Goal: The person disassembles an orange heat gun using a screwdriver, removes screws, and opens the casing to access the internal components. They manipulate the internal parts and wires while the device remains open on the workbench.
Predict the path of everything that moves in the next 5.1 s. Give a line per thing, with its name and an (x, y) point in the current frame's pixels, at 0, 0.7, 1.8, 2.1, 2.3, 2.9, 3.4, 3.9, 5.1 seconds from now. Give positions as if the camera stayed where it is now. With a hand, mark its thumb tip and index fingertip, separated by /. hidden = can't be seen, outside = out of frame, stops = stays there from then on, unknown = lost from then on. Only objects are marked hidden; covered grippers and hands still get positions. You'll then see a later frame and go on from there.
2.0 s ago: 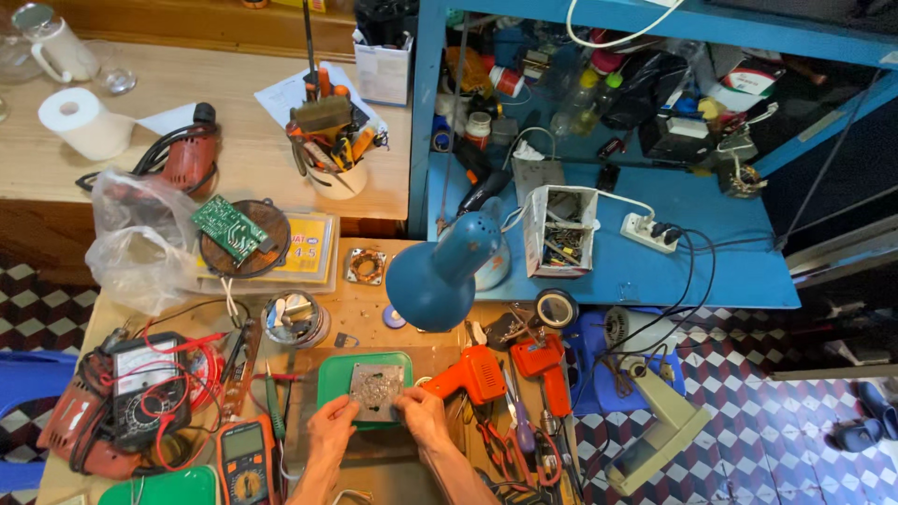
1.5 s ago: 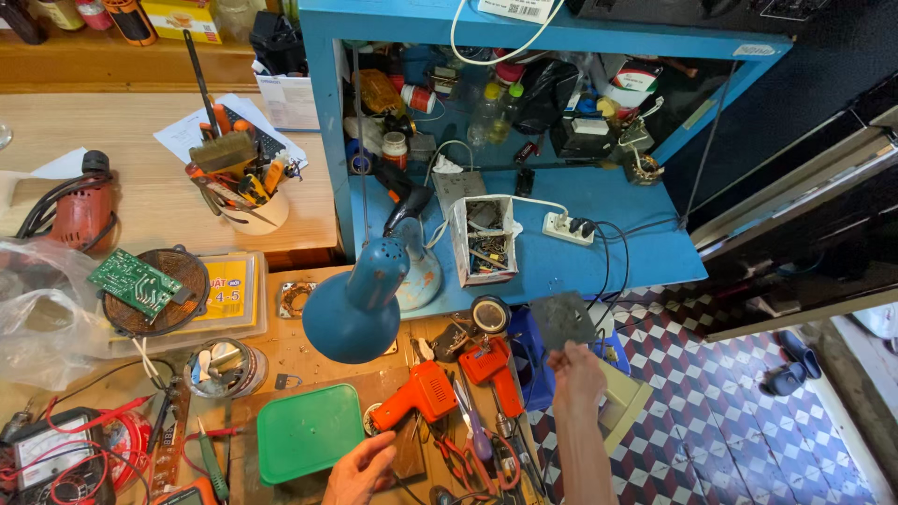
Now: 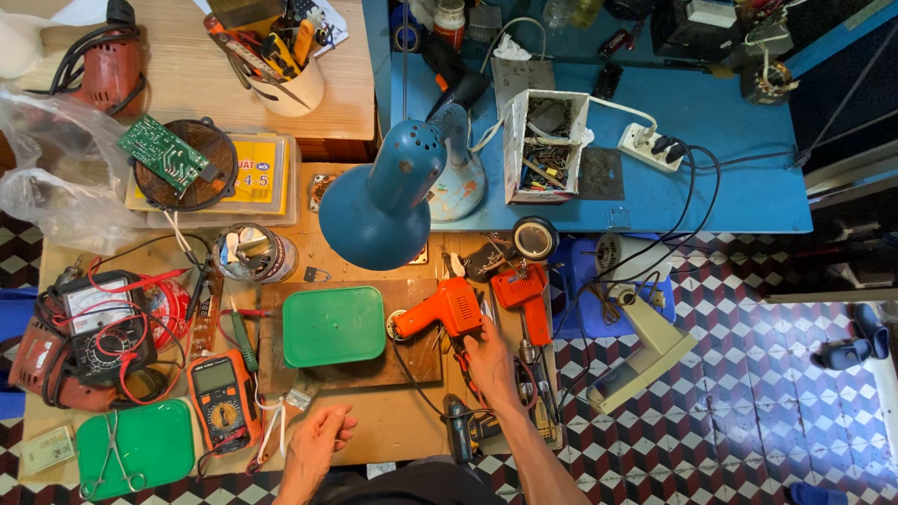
orange heat gun with shiny label: (522, 290) (522, 290) (524, 292) (538, 300) (565, 330) (432, 421) (283, 435) (282, 411) (304, 359)
left hand: (338, 411)/(349, 412) (350, 426)/(357, 423) (351, 431)/(359, 434) (363, 424)/(370, 426) (367, 417)/(375, 418) (428, 406)/(434, 377) (341, 422)/(367, 370) (340, 433)/(359, 366) (343, 327)/(344, 322)
right hand: (469, 337)/(482, 315) (470, 339)/(481, 324) (518, 328)/(548, 311) (532, 338)/(565, 316) (555, 371)/(586, 348) (454, 447)/(483, 403) (399, 435)/(408, 389) (393, 413)/(406, 388) (378, 403)/(381, 400)

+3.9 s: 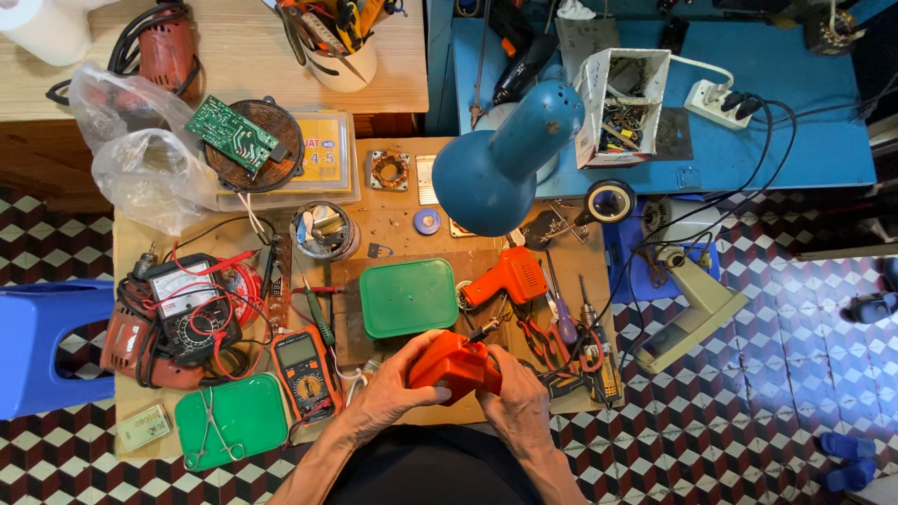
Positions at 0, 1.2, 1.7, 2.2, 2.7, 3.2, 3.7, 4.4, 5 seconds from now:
orange heat gun with shiny label: (452, 368) (437, 339) (434, 352) (432, 337) (424, 328) (420, 328) (412, 328) (410, 314) (423, 308)
purple-handled screwdriver: (564, 321) (564, 321) (564, 321) (564, 321) (564, 321) (564, 321) (564, 321) (564, 321) (586, 310)
left hand: (446, 396)/(446, 333) (427, 296)/(424, 292) (429, 307)/(431, 302) (411, 321)/(418, 314) (375, 310)/(402, 308) (383, 313)/(401, 307) (396, 306)/(398, 306) (391, 300)/(379, 294) (398, 322)/(377, 303)
right hand: (480, 377)/(492, 353) (462, 369)/(467, 365) (460, 386)/(468, 368) (439, 372)/(453, 361) (437, 356)/(447, 336) (435, 356)/(448, 333) (479, 322)/(443, 339) (459, 333)/(460, 322) (584, 323)/(588, 324)

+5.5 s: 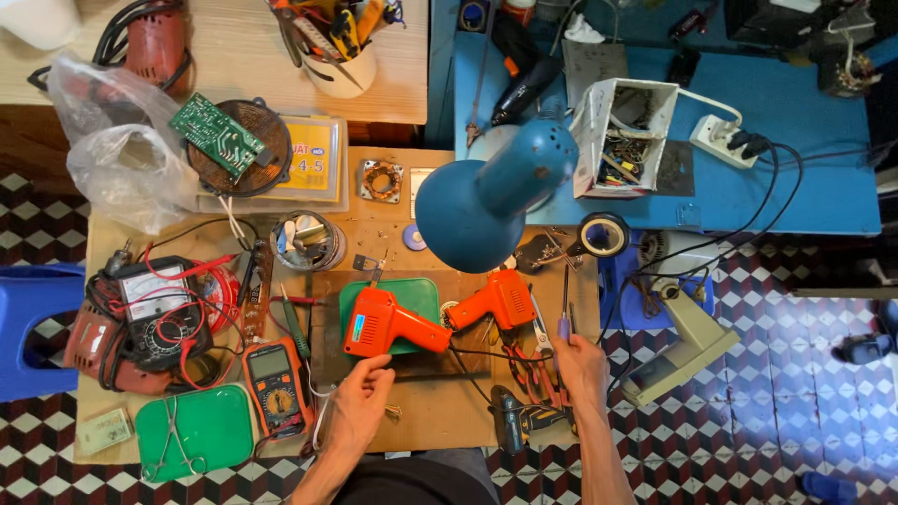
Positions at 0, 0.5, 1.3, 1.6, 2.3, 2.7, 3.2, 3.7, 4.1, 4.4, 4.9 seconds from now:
orange heat gun with shiny label: (386, 323) (382, 326) (383, 321) (388, 315) (389, 316) (385, 317) (385, 318) (382, 317) (372, 318) (362, 322) (344, 317)
purple-handled screwdriver: (565, 324) (493, 405) (421, 358) (409, 359) (421, 359) (408, 362) (414, 355) (403, 365) (406, 363) (398, 372) (393, 344)
left hand: (390, 373)/(385, 357) (414, 341)/(421, 342) (412, 332)/(422, 332) (415, 335)/(423, 337) (417, 332)/(425, 334) (414, 332)/(421, 335) (412, 334)/(423, 335) (406, 350)/(410, 359) (407, 365)/(404, 340) (414, 359)/(417, 350) (400, 331)/(403, 317)
right hand: (556, 338)/(563, 341) (484, 410)/(497, 394) (395, 347)/(421, 345) (395, 362)/(413, 357) (427, 370)/(421, 356) (381, 364)/(408, 358) (406, 362)/(419, 354) (392, 371)/(391, 357) (400, 372)/(400, 357) (384, 366)/(393, 341) (388, 356)/(386, 339)

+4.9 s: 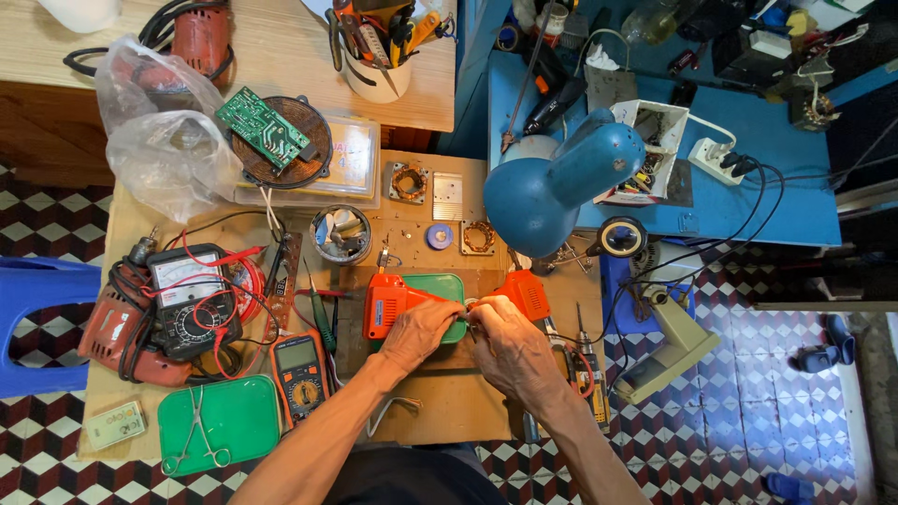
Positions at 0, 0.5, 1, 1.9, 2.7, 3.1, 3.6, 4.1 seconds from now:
purple-handled screwdriver: (473, 321) (465, 317) (479, 315) (481, 326) (493, 319) (491, 321) (502, 319) (500, 322)
left hand: (453, 318)/(457, 305) (451, 321)/(453, 310) (420, 320)/(368, 270) (459, 326)/(460, 316) (448, 328)/(450, 310) stops
right hand: (473, 330)/(472, 315) (460, 315)/(461, 299) (475, 309)/(472, 290) (463, 322)/(479, 294) (494, 317)/(500, 296) (501, 312)/(504, 305) (508, 321)/(511, 300) (513, 313)/(515, 302)

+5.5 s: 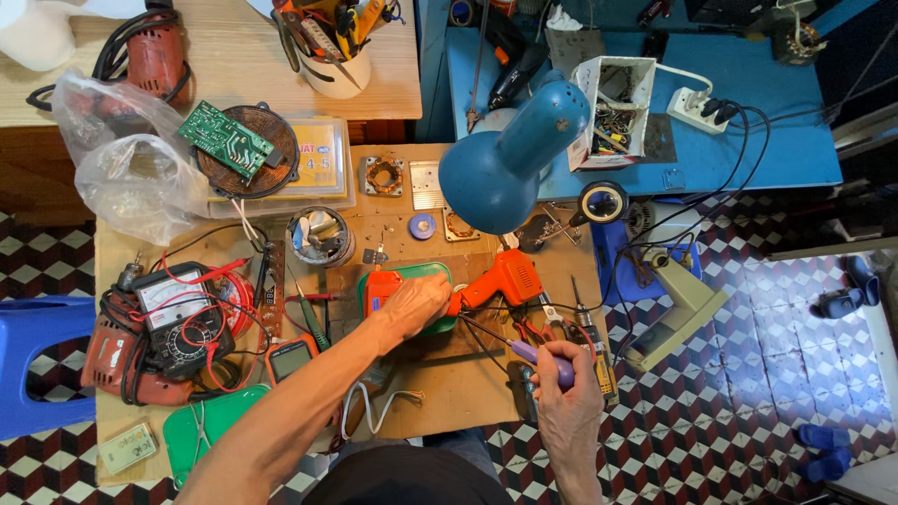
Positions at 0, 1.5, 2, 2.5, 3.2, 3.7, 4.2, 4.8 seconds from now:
orange heat gun with shiny label: (389, 292) (401, 311) (383, 313) (379, 307) (385, 300) (364, 320) (419, 317) (405, 325)
purple-handled screwdriver: (533, 356) (472, 357) (406, 341) (375, 342) (363, 345) (370, 346) (379, 347) hidden
left hand: (436, 304)/(438, 301) (344, 328)/(343, 322) (356, 335)/(367, 328) (388, 342)/(372, 317) (399, 328)/(382, 310) (380, 358)/(378, 339) (384, 369)/(368, 352) (383, 362)/(371, 344)
right hand: (540, 355)/(542, 352) (467, 360)/(477, 343) (393, 341)/(405, 325) (361, 342)/(368, 325) (387, 372)/(359, 355) (378, 383)/(354, 366) (355, 378)/(372, 357) (371, 398)/(360, 367)

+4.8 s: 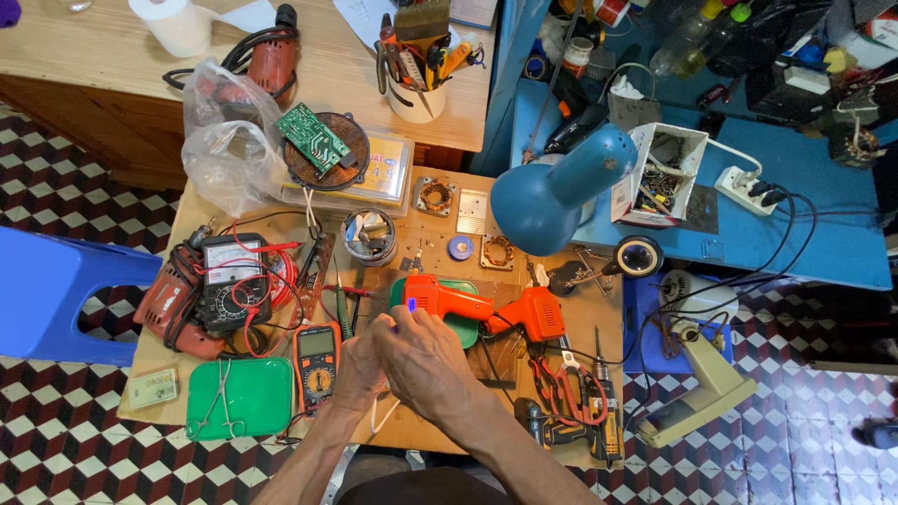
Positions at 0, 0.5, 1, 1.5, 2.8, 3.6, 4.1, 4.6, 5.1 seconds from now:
orange heat gun with shiny label: (435, 297) (420, 293) (415, 289) (412, 289) (420, 296) (422, 293) (415, 291) (401, 291) (391, 286)
left hand: (402, 342)/(396, 324) (394, 337)/(397, 324) (391, 336)/(390, 323) (393, 329)/(392, 320) (397, 329)/(397, 320) (401, 329)/(398, 322) (394, 330)/(395, 321) (394, 331)/(391, 285) (399, 333)/(399, 303)
right hand: (390, 359)/(388, 328) (384, 367)/(379, 338) (383, 335)/(389, 315) (384, 342)/(377, 316) (380, 327)/(391, 304) (385, 332)/(390, 302) (375, 332)/(377, 294) (374, 325)/(384, 304) (381, 328)/(381, 294)

